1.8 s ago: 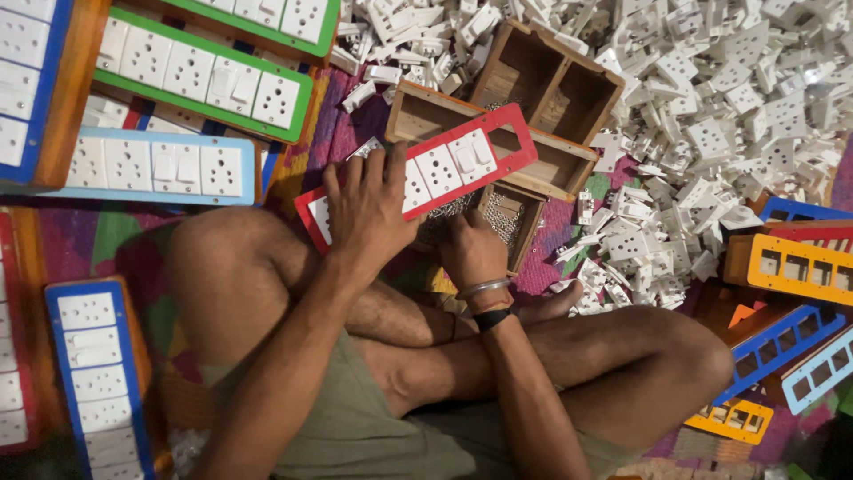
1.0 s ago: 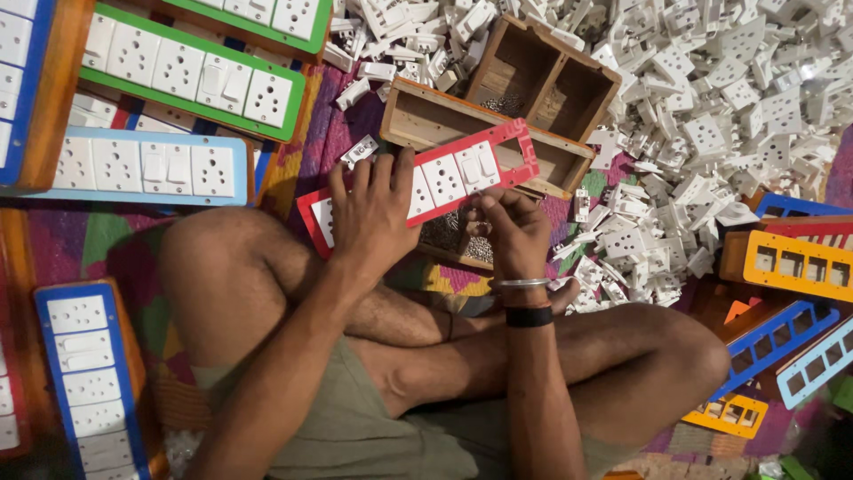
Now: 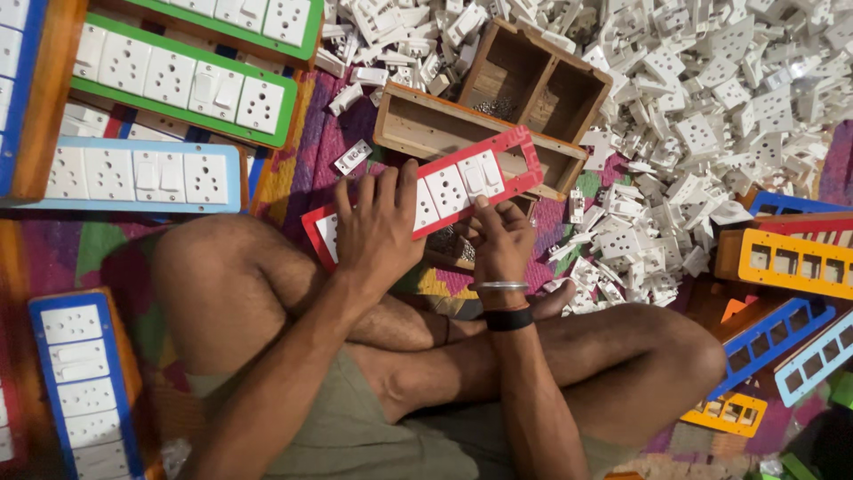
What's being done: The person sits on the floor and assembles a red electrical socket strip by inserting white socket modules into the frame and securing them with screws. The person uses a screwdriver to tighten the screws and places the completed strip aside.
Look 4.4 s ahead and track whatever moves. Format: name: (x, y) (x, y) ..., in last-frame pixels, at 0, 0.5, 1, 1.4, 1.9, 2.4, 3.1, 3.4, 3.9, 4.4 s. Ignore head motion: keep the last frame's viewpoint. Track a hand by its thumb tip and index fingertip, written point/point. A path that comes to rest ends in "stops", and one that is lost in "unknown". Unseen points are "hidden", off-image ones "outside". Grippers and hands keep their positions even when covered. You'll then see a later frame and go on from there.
red socket strip faceplate with white modules: (422, 197) (411, 185) (407, 186) (425, 217) (429, 221) (432, 225) (428, 225) (431, 222) (454, 245) (430, 314)
left hand: (423, 225)/(408, 160) (416, 216)/(394, 151) (409, 212)/(390, 149) (411, 232)/(425, 169) (413, 238)/(429, 181) (418, 245)/(427, 186) (414, 248)/(425, 187) (418, 246)/(427, 183) (459, 299)/(432, 206) (448, 259)/(449, 247)
right hand: (485, 199)/(483, 201) (456, 214)/(454, 215) (452, 224)/(459, 221) (507, 199)/(505, 193) (510, 194)/(520, 193) (505, 196)/(517, 184) (501, 199)/(529, 190) (503, 194)/(537, 182) (553, 219)/(535, 232) (498, 257)/(483, 245)

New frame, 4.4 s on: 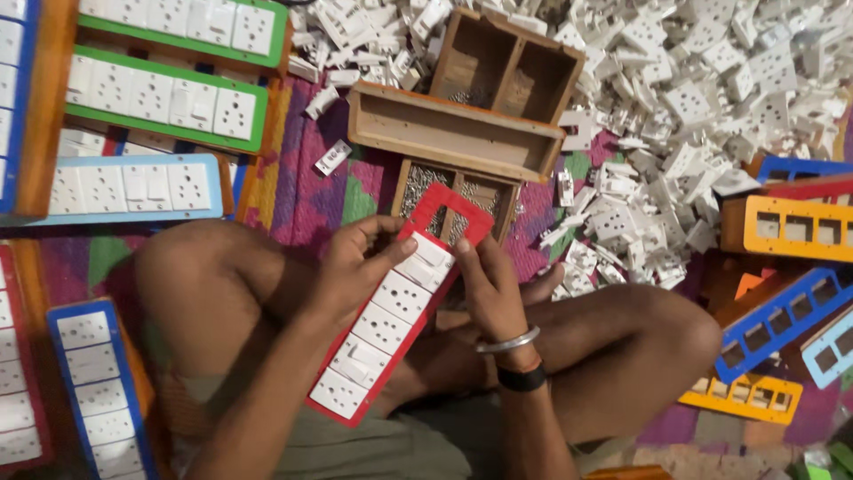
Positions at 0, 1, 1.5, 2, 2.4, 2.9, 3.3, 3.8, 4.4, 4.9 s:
left hand: (410, 248)/(414, 238) (416, 245)/(414, 241) (421, 245)/(420, 239) (423, 212)/(420, 202) (409, 208)/(417, 199) (391, 199)/(391, 189) (406, 242)/(400, 234) (408, 259)/(410, 251) (401, 249)/(404, 235) (406, 241)/(406, 234)
right hand: (460, 244)/(449, 233) (461, 246)/(448, 231) (467, 246)/(455, 234) (482, 241)/(468, 231) (482, 239)/(468, 230) (472, 245)/(460, 234) (467, 237)/(452, 232) (464, 239)/(452, 227) (463, 234)/(450, 229) (458, 231)/(443, 229)

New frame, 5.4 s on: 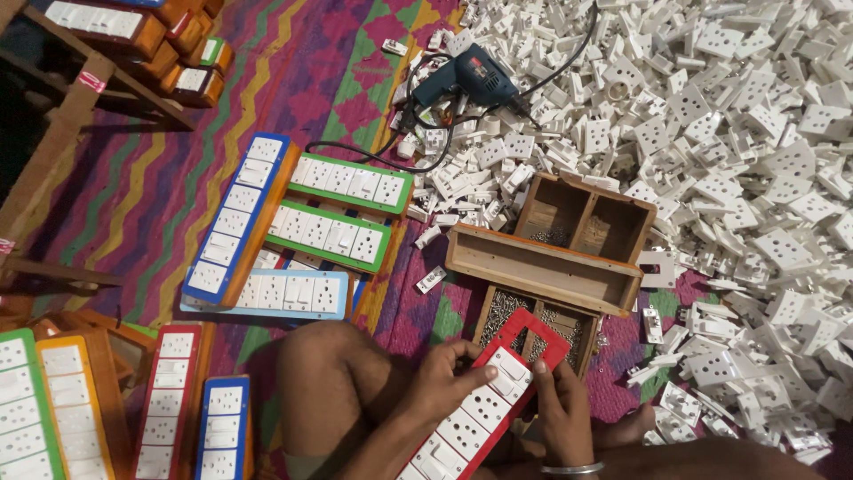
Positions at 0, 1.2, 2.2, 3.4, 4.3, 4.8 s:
red socket strip faceplate with white modules: (481, 416) (478, 420) (483, 417) (486, 408) (463, 365) (466, 369)
left hand: (493, 370)/(491, 363) (488, 370)/(489, 364) (494, 373)/(496, 370) (512, 415)/(527, 339) (453, 344)/(509, 335) (459, 339)/(512, 330)
right hand: (540, 362)/(526, 362) (540, 367)/(530, 365) (541, 363)/(530, 359) (589, 337)/(575, 355) (549, 352)/(560, 356) (550, 353)/(556, 357)

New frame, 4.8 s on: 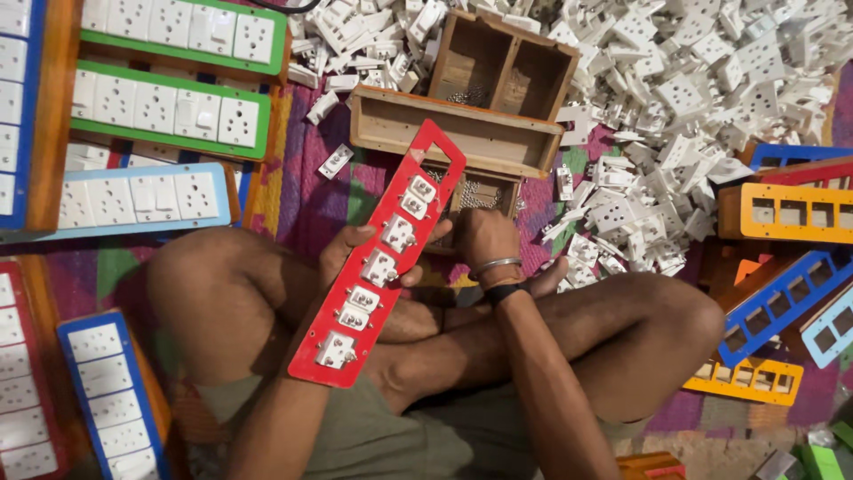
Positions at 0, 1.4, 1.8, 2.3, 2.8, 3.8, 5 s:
left hand: (370, 224)/(428, 205) (383, 229)/(425, 227) (384, 231)/(422, 230) (382, 229)/(419, 237) (385, 227)/(422, 232) (366, 212)/(427, 219) (368, 213)/(417, 199)
right hand: (461, 222)/(467, 225) (458, 202)/(453, 205) (452, 202)/(449, 205) (445, 205)/(450, 204) (447, 195)/(456, 208) (475, 212)/(446, 194) (457, 231)/(463, 233)

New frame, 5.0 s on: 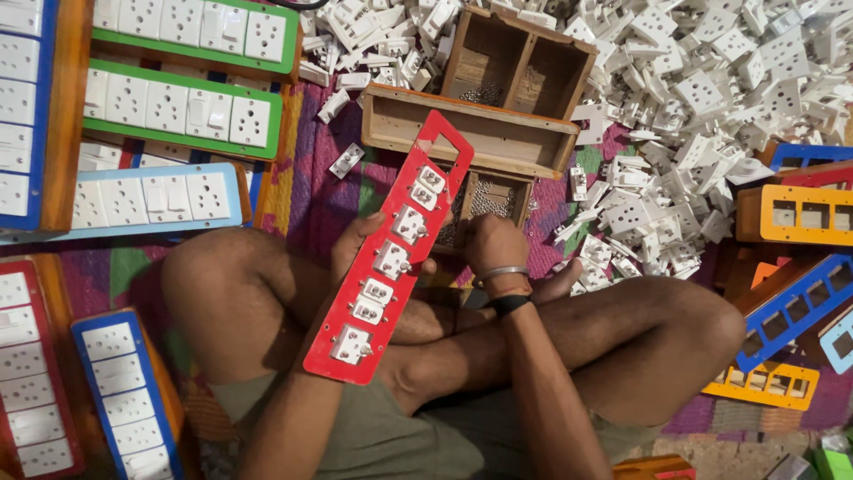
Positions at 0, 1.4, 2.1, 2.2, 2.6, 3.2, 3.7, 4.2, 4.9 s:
left hand: (378, 211)/(428, 198) (388, 216)/(431, 204) (395, 220)/(429, 222) (400, 220)/(433, 224) (401, 221)/(435, 213) (400, 221)/(432, 221) (380, 209)/(431, 207) (381, 208)/(432, 205) (379, 213)/(422, 216)
right hand: (465, 231)/(471, 233) (475, 234)/(481, 236) (460, 213)/(455, 215) (458, 212)/(453, 215) (452, 212)/(450, 211) (458, 212)/(461, 216) (488, 219)/(466, 196) (487, 217)/(455, 211) (473, 233)/(464, 236)

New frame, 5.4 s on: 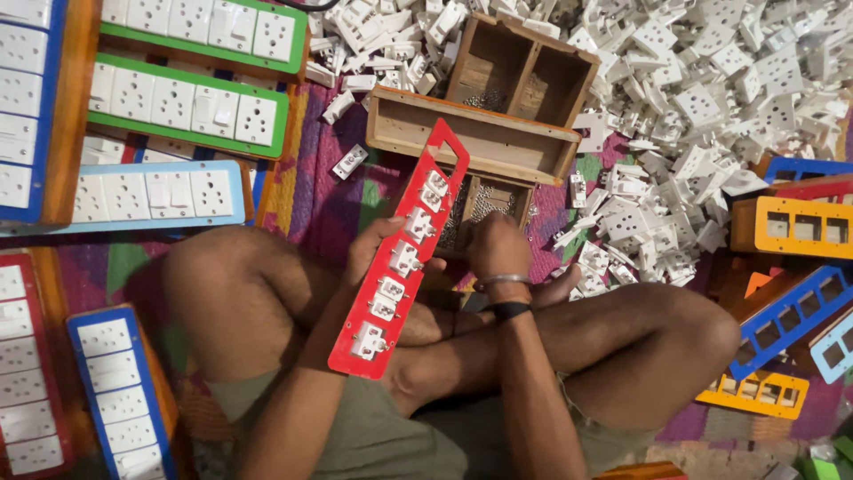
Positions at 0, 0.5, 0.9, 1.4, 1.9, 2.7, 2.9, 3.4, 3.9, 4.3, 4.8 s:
red socket strip faceplate with white modules: (403, 252) (417, 271) (420, 271) (420, 273) (423, 278) (429, 282) (429, 282) (429, 282) (433, 284) (431, 280) (407, 251)
left hand: (396, 219)/(430, 221) (431, 247)/(453, 202) (434, 250)/(456, 202) (433, 250)/(455, 201) (441, 258)/(462, 206) (444, 263)/(469, 209) (444, 261)/(469, 211) (445, 262)/(469, 212) (447, 264)/(473, 214) (447, 256)/(471, 221) (398, 217)/(432, 200)
right hand: (475, 220)/(485, 224) (474, 203)/(474, 199) (474, 202)/(472, 201) (467, 205)/(474, 203) (479, 203)/(490, 199) (490, 206)/(511, 213) (490, 207)/(509, 213) (490, 212)/(513, 212) (492, 211)/(513, 212) (502, 204)/(512, 198) (483, 243)/(483, 240)

